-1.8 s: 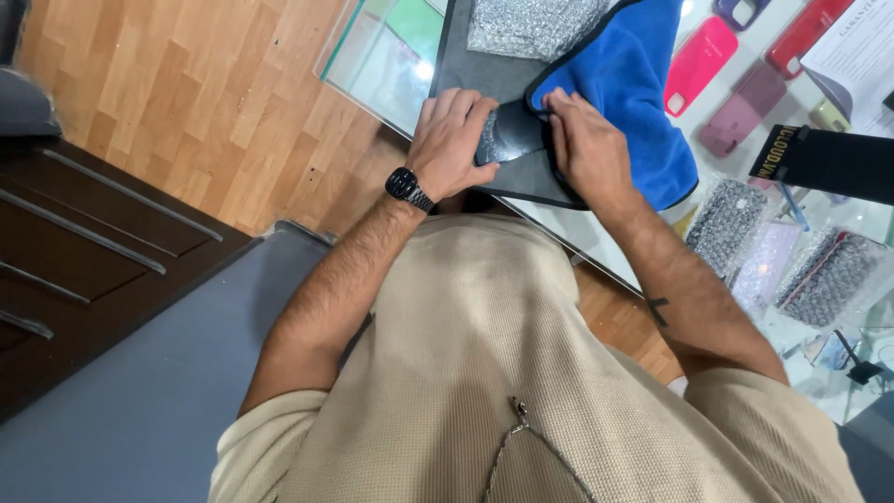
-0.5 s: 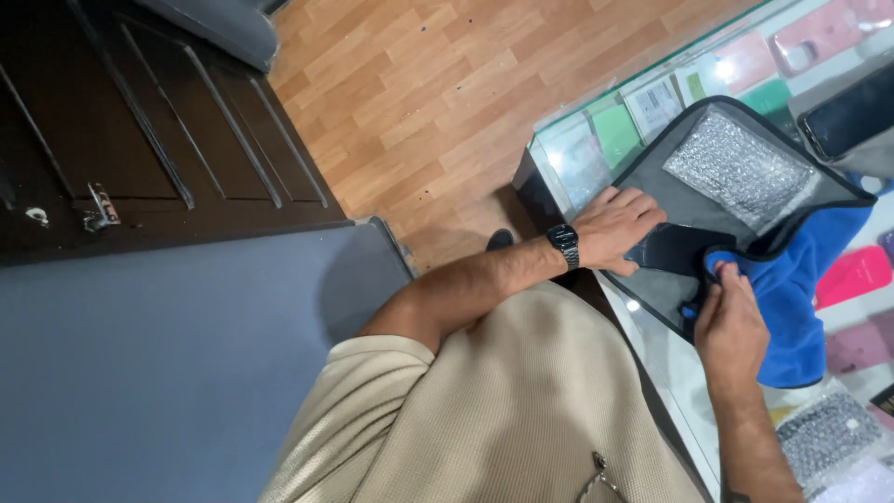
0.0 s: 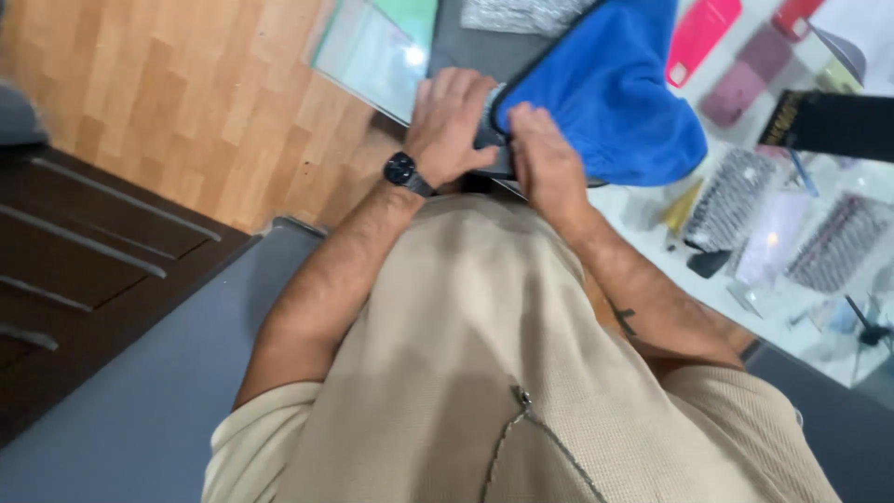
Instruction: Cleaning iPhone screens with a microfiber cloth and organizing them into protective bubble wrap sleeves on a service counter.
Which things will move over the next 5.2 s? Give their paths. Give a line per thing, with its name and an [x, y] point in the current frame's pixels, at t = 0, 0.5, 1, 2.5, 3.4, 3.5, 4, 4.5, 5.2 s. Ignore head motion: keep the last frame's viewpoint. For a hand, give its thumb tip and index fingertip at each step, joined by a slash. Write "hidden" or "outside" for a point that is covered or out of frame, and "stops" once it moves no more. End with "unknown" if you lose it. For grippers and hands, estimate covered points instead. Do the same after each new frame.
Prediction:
silver iPhone with black screen: [492, 129] [522, 112] [492, 132] [502, 121] [497, 124] [524, 114] [488, 136] [521, 112] [524, 115]
blue and gray microfiber cloth: [580, 87] [604, 94] [590, 93] [598, 100] [596, 107] [619, 106] [592, 110] [616, 98] [618, 102]
left hand: [497, 153]/[496, 88] [500, 156]/[497, 88] [497, 151]/[497, 82] [496, 155]/[490, 59] [498, 153]/[501, 70] [497, 155]/[502, 77] [491, 154]/[499, 62] stops
right hand: [533, 143]/[527, 114] [566, 119]/[560, 94] [525, 119]/[519, 93] [534, 112]/[527, 86] [544, 142]/[537, 117] [573, 135]/[567, 111] [529, 144]/[525, 116] [557, 104]/[552, 78] [571, 116]/[565, 95]

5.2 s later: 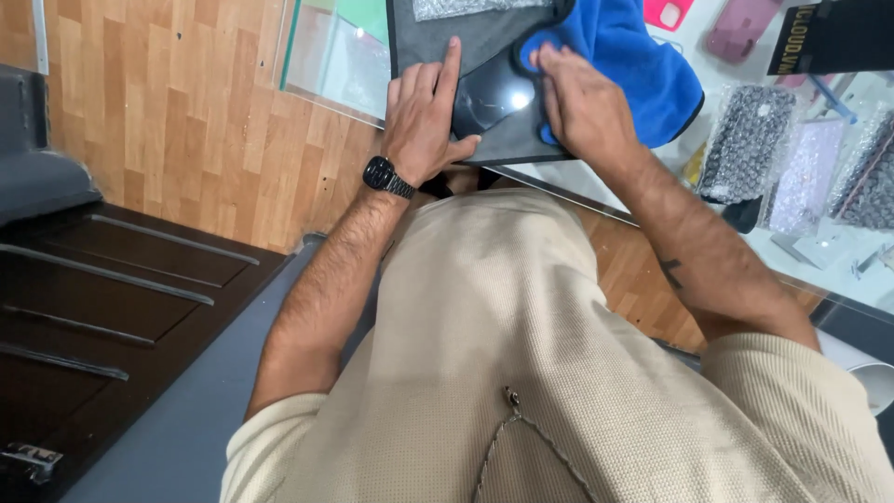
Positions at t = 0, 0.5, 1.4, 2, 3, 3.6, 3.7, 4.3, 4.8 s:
silver iPhone with black screen: [496, 92] [480, 102] [480, 108] [528, 104] [491, 85] [532, 103] [528, 97] [480, 87] [501, 75]
blue and gray microfiber cloth: [587, 59] [578, 66] [577, 70] [616, 60] [602, 43] [606, 45] [598, 49] [574, 45] [586, 26]
left hand: [478, 141]/[455, 41] [477, 140]/[454, 41] [479, 142]/[452, 47] [501, 157]/[483, 57] [513, 153]/[429, 82] [502, 72]/[578, 22] [488, 92]/[564, 7] [474, 129]/[454, 37] [478, 128]/[465, 38]
right hand: [540, 84]/[530, 63] [505, 92]/[494, 64] [519, 127]/[509, 104] [707, 42]/[695, 17] [705, 33]/[693, 17] [699, 38]/[685, 20] [694, 40]/[682, 22] [525, 114]/[511, 90] [548, 83]/[540, 53]

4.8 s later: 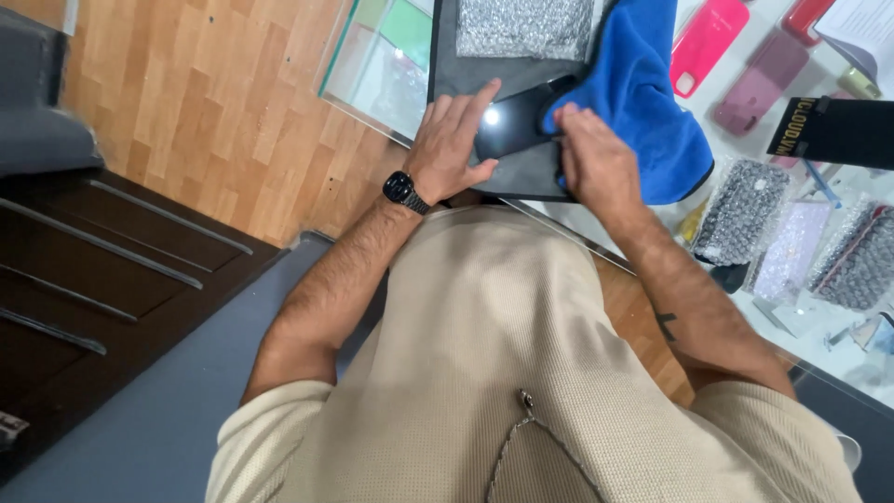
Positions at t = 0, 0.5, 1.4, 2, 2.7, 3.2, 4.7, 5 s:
silver iPhone with black screen: [520, 120] [505, 130] [512, 129] [496, 137] [525, 124] [513, 121] [519, 129] [507, 135]
blue and gray microfiber cloth: [603, 91] [596, 97] [577, 95] [582, 111] [607, 115] [596, 121] [610, 104] [589, 102]
left hand: [491, 163]/[492, 83] [492, 164]/[486, 80] [492, 169]/[489, 106] [493, 167]/[494, 106] [491, 168]/[494, 108] [493, 167]/[497, 107] [493, 170]/[495, 83] [488, 173]/[494, 87]
right hand: [562, 134]/[559, 107] [520, 115]/[516, 89] [547, 131]/[537, 104] [541, 145]/[532, 118] [574, 150]/[569, 124] [536, 163]/[530, 132] [556, 131]/[548, 104] [539, 165]/[531, 137]

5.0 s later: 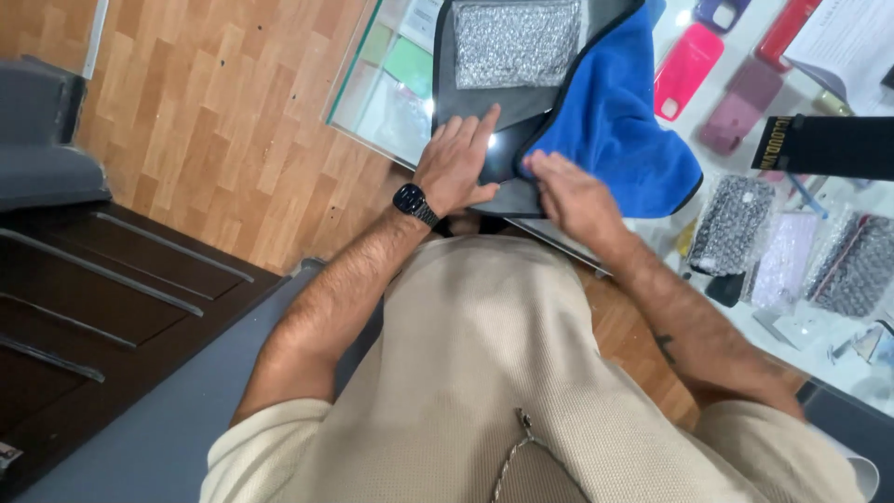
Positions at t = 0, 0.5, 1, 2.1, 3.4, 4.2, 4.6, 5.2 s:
silver iPhone with black screen: [510, 148] [525, 141] [501, 158] [504, 150] [535, 139] [493, 151] [513, 144] [523, 143]
blue and gray microfiber cloth: [587, 115] [594, 103] [587, 114] [595, 122] [623, 134] [594, 121] [595, 126] [616, 123]
right hand: [541, 175]/[532, 149] [558, 149]/[553, 122] [524, 156]/[517, 117] [535, 171]/[528, 142] [642, 134]/[640, 106] [532, 163]/[520, 137] [549, 178]/[535, 151] [572, 133]/[573, 101]

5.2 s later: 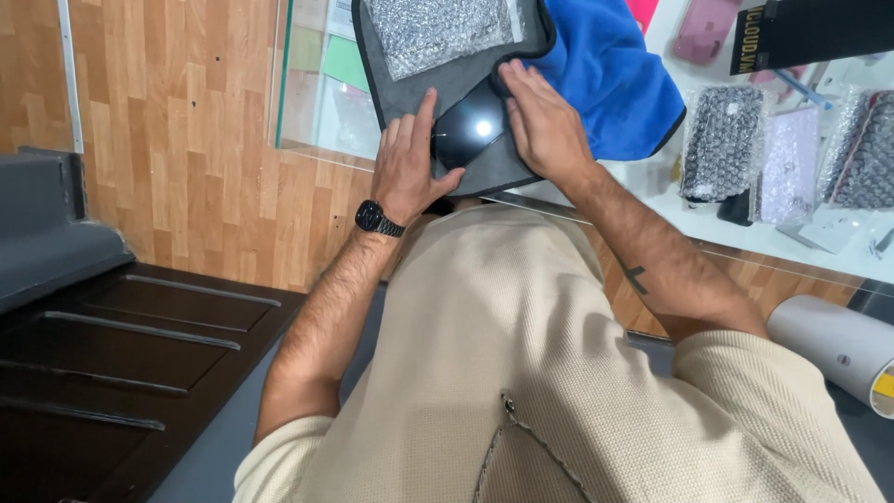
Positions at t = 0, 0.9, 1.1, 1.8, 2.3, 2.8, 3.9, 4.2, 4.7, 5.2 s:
silver iPhone with black screen: [472, 122] [483, 127] [482, 140] [475, 138] [470, 129] [470, 123] [452, 136] [459, 143] [483, 118] [519, 131]
blue and gray microfiber cloth: [559, 77] [528, 80] [528, 82] [535, 85] [528, 79] [524, 73] [518, 86] [530, 84] [561, 107] [587, 94]
left hand: [463, 170]/[429, 91] [464, 176]/[436, 101] [446, 178]/[442, 118] [475, 77]/[500, 62] [507, 184]/[449, 122] [471, 181]/[442, 101] [472, 159]/[425, 99] [472, 163]/[427, 97] [472, 168]/[431, 97] [496, 174]/[466, 76]
right hand: [516, 100]/[508, 65] [543, 131]/[529, 105] [588, 96]/[582, 72] [584, 106]/[574, 84] [585, 98]/[578, 70] [563, 101]/[558, 83] [479, 140]/[465, 130] [471, 128]/[456, 111] [609, 73]/[592, 57] [665, 60]/[656, 42]

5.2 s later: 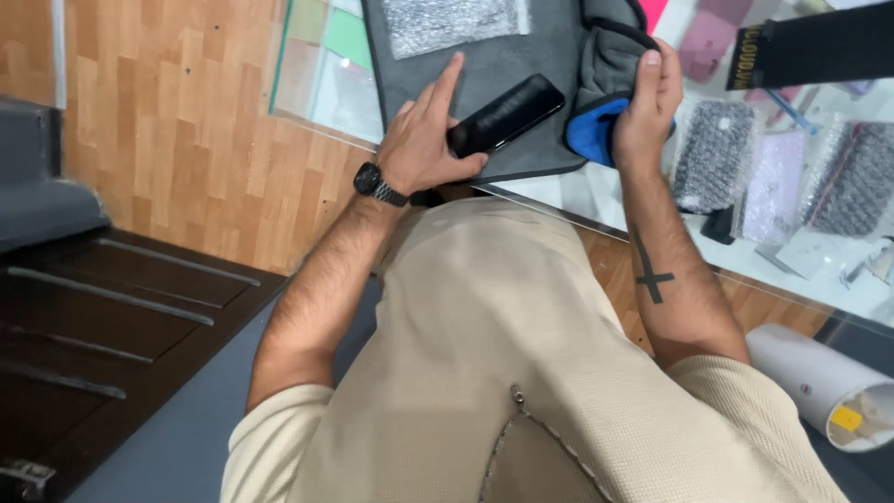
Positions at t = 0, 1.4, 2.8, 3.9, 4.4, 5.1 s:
silver iPhone with black screen: [506, 117] [472, 88] [427, 115] [452, 102] [451, 112] [463, 93]
blue and gray microfiber cloth: [576, 87] [550, 48] [506, 63] [505, 60] [501, 60] [521, 46]
left hand: [480, 159]/[456, 55] [456, 141]/[433, 81] [448, 145]/[422, 65] [445, 147]/[423, 84] stops
right hand: [653, 56]/[645, 39] [561, 68]/[547, 51] [454, 124]/[441, 111] [481, 114]/[472, 96] [474, 106]/[459, 80] [501, 74]/[491, 52]

